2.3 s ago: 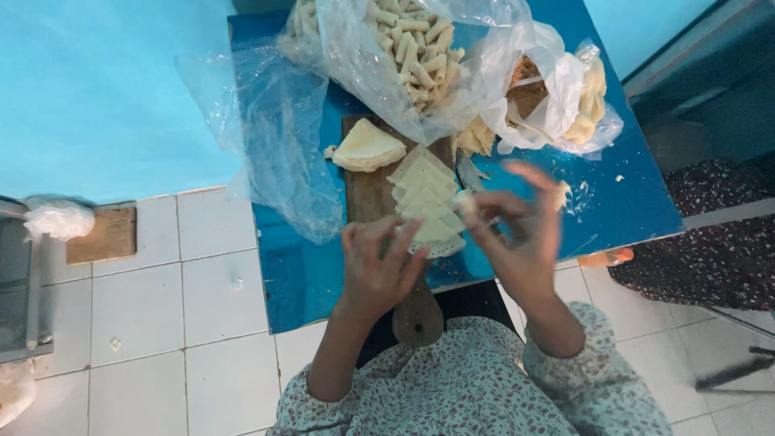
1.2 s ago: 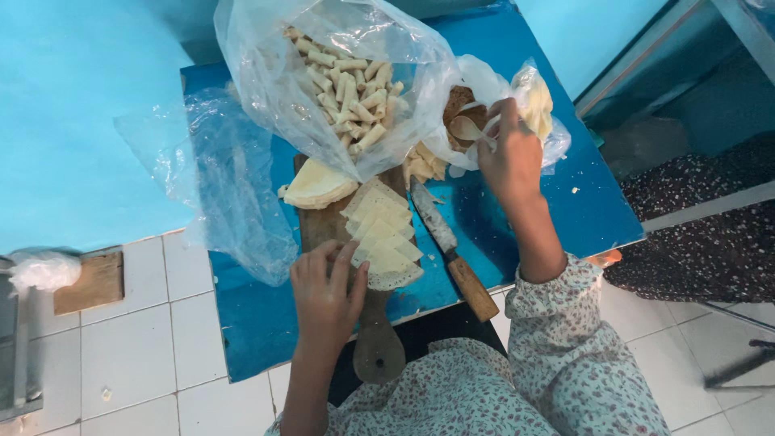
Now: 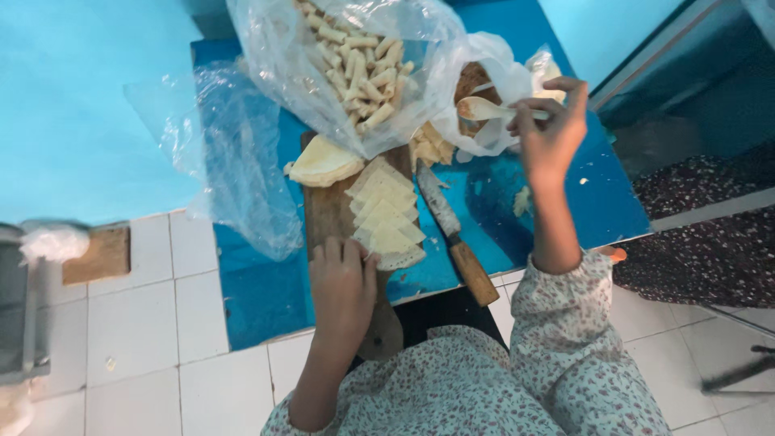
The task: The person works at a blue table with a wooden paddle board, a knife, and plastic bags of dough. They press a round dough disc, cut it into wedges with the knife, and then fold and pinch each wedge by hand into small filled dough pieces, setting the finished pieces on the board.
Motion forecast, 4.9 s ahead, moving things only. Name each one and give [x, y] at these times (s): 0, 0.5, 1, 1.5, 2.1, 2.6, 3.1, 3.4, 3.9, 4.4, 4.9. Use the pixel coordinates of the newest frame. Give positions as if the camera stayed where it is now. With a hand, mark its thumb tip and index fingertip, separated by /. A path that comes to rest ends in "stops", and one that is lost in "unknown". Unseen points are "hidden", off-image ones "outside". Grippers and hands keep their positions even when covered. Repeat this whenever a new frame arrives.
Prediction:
small white plastic spoon: [490, 110] [420, 238] [413, 253] [487, 162] [471, 125] stops
left hand: [377, 258]/[363, 257] [375, 256]/[357, 240] [377, 249]/[361, 234] [376, 250]/[369, 241] [376, 254]/[367, 241] [375, 260]/[367, 237] [372, 266]/[367, 246] [371, 267]/[372, 247] [379, 275]/[376, 254] [378, 247]/[376, 242] [381, 256]/[376, 247]
right hand: [520, 105]/[549, 84] [446, 231]/[465, 208] [439, 275]/[444, 273] [501, 179]/[527, 171] [407, 257]/[421, 227] [385, 260]/[393, 251] [384, 265]/[399, 251] [387, 270]/[395, 248] [398, 255]/[410, 241] [399, 249]/[414, 223] [396, 249]/[399, 228]

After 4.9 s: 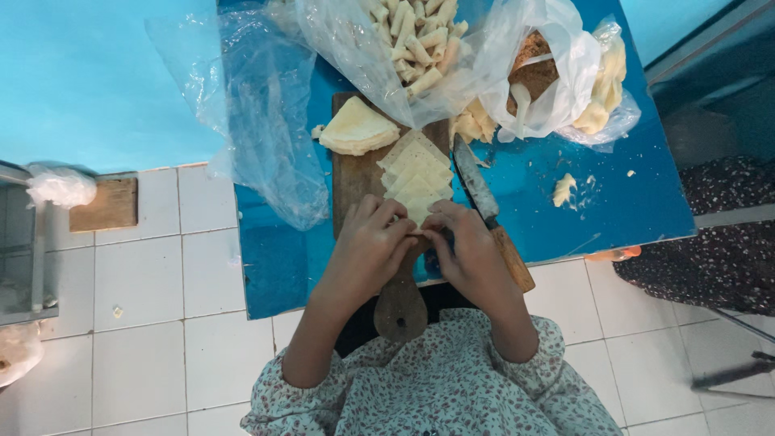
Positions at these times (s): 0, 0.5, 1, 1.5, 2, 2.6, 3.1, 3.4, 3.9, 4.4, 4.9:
small white plastic spoon: [522, 103] [522, 103] [522, 103] [522, 103] [522, 103] [522, 103] [522, 103] [522, 103] [522, 103] [525, 81] [527, 84]
wooden-handled knife: [489, 217] [489, 217] [489, 217] [489, 217] [489, 217] [489, 217] [489, 217] [497, 195] [507, 186] stops
thin dough wrapper: [419, 228] [420, 225] [423, 222] [424, 219] [420, 215] [410, 196] [452, 206] hidden hidden hidden hidden
left hand: [413, 243]/[408, 233] [407, 229]/[410, 224] [412, 227]/[412, 217] [411, 224]/[413, 216] [411, 214]/[410, 196] [391, 222]/[396, 197] [393, 244]/[385, 222] [398, 230]/[388, 202] [395, 208]/[386, 185] [394, 208]/[386, 185] [397, 211]/[382, 193]
right hand: [428, 236]/[436, 215] [430, 226]/[433, 203] [432, 223]/[430, 203] [433, 218]/[430, 198] [432, 227]/[430, 211] [418, 204]/[440, 176] [455, 212]/[522, 169] [479, 52]/outside [502, 136]/[517, 82] [537, 82]/[543, 44] [551, 73]/[566, 43]

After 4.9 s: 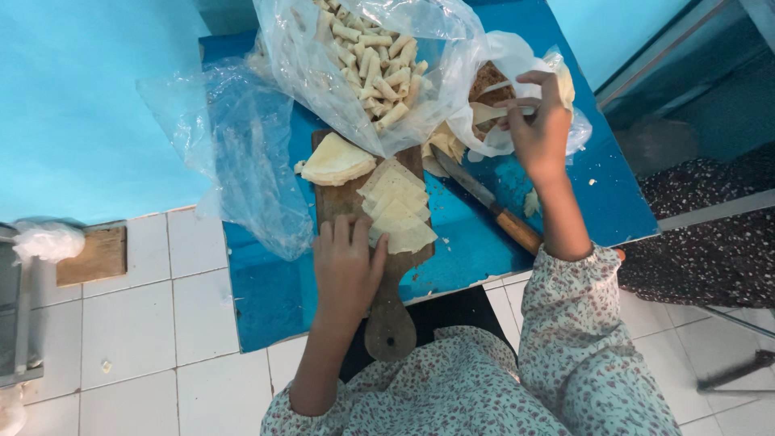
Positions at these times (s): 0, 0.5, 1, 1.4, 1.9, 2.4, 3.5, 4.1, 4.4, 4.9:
small white plastic spoon: [494, 113] [511, 115] [445, 221] [421, 240] [453, 201] [488, 105] stops
left hand: [385, 239]/[369, 223] [387, 243]/[373, 237] [386, 240]/[374, 222] [387, 240]/[373, 223] [390, 243]/[383, 224] [396, 246]/[393, 227] [395, 254]/[393, 243] [392, 246]/[396, 242] [395, 234]/[395, 230] [398, 248]/[390, 235]
right hand: [512, 103]/[522, 77] [546, 111]/[566, 84] [471, 214]/[487, 184] [442, 251]/[450, 241] [482, 218]/[499, 208] [434, 229]/[454, 193] [418, 256]/[417, 237] [415, 246]/[420, 217] [419, 235]/[417, 205] [414, 242]/[411, 218]

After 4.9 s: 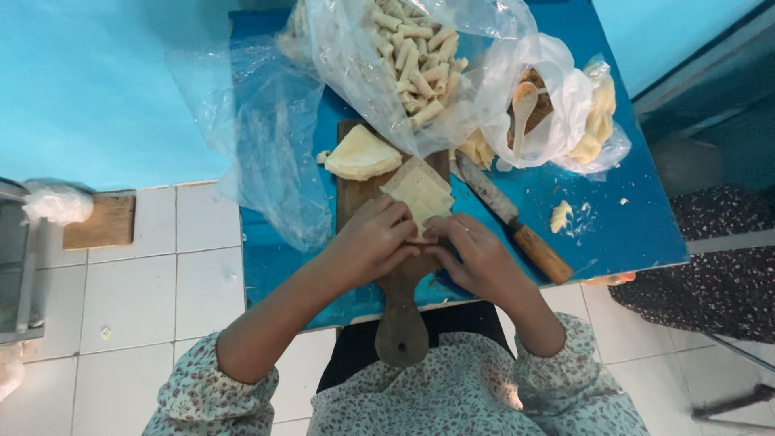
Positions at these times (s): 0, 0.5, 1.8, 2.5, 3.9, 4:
thin dough wrapper: [420, 234] [419, 225] [415, 221] [417, 220] [482, 187] [472, 126]
left hand: [415, 255]/[408, 240] [407, 233]/[411, 228] [404, 230]/[401, 215] [406, 223]/[405, 219] [413, 242]/[412, 211] [413, 238]/[410, 207]
right hand: [433, 250]/[433, 226] [433, 233]/[436, 202] [428, 222]/[433, 209] [432, 228]/[430, 218] [470, 194]/[507, 171] [479, 148]/[503, 119]

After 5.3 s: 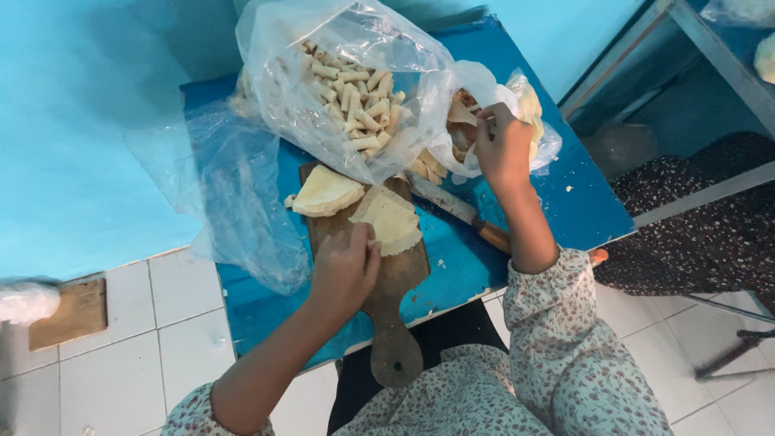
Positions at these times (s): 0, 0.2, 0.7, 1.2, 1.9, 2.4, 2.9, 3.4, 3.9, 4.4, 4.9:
small white plastic spoon: [463, 114] [464, 117] [481, 128] [431, 227] [420, 237] [472, 140] [473, 150] stops
left hand: [378, 247]/[371, 239] [377, 245]/[371, 231] [376, 243]/[369, 227] [376, 238]/[374, 222] [386, 236]/[384, 219] [392, 242]/[396, 229] [386, 253]/[393, 243] [387, 243]/[391, 222] [388, 249]/[392, 237] [394, 247]/[394, 236] [395, 246]/[390, 226]
right hand: [475, 105]/[475, 99] [474, 106]/[472, 105] [508, 125]/[506, 124] [466, 228]/[460, 222] [464, 249]/[449, 239] [486, 165]/[496, 143] [418, 232]/[422, 211] [403, 242]/[412, 219] [414, 248]/[412, 226] [410, 250]/[412, 221] [413, 236]/[409, 216]

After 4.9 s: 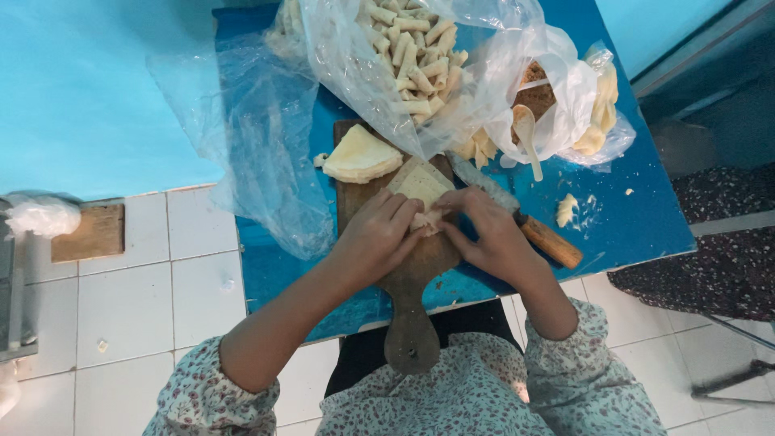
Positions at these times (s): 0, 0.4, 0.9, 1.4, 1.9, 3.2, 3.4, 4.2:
thin dough wrapper: [427, 220] [427, 220] [431, 221] [425, 222] [427, 223] [429, 206] [430, 203] [431, 195]
left hand: [421, 234]/[419, 212] [415, 226]/[420, 210] [418, 232]/[430, 211] [410, 237]/[424, 206] [414, 242]/[429, 212] [417, 218]/[423, 201] stops
right hand: [442, 226]/[443, 204] [440, 227]/[446, 206] [440, 231]/[444, 209] [438, 237]/[445, 205] [442, 233]/[461, 201] [441, 218]/[440, 175] [445, 215]/[445, 189] [444, 208]/[446, 174]

